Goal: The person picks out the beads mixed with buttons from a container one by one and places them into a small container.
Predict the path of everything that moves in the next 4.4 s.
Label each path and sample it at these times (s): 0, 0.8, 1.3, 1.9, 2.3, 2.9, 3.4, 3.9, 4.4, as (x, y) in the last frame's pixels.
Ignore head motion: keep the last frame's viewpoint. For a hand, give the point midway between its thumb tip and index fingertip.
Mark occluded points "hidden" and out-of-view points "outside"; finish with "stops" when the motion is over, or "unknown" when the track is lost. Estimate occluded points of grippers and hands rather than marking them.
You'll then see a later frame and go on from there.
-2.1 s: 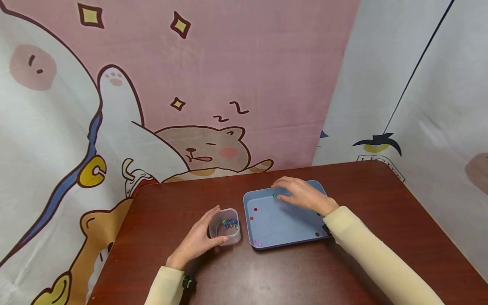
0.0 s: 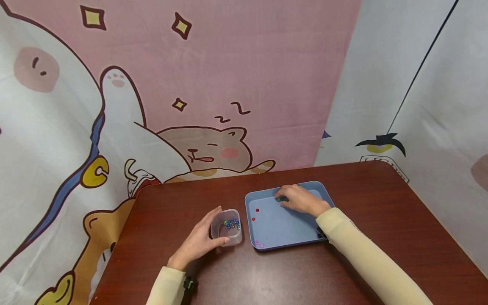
small green bead: (278, 200) (278, 201) (276, 192) (268, 189) (261, 193) (250, 202) (237, 214) (232, 220) (231, 222)
right hand: (283, 202) (283, 202) (281, 195) (274, 192) (267, 196) (254, 204) (241, 216) (237, 222) (237, 225)

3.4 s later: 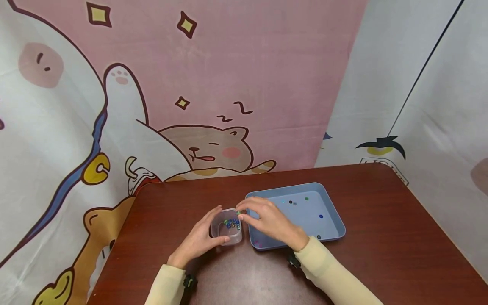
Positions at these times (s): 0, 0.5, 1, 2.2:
small green bead: (239, 213) (233, 219) (232, 221) hidden
right hand: (242, 215) (237, 221) (237, 224) (263, 208)

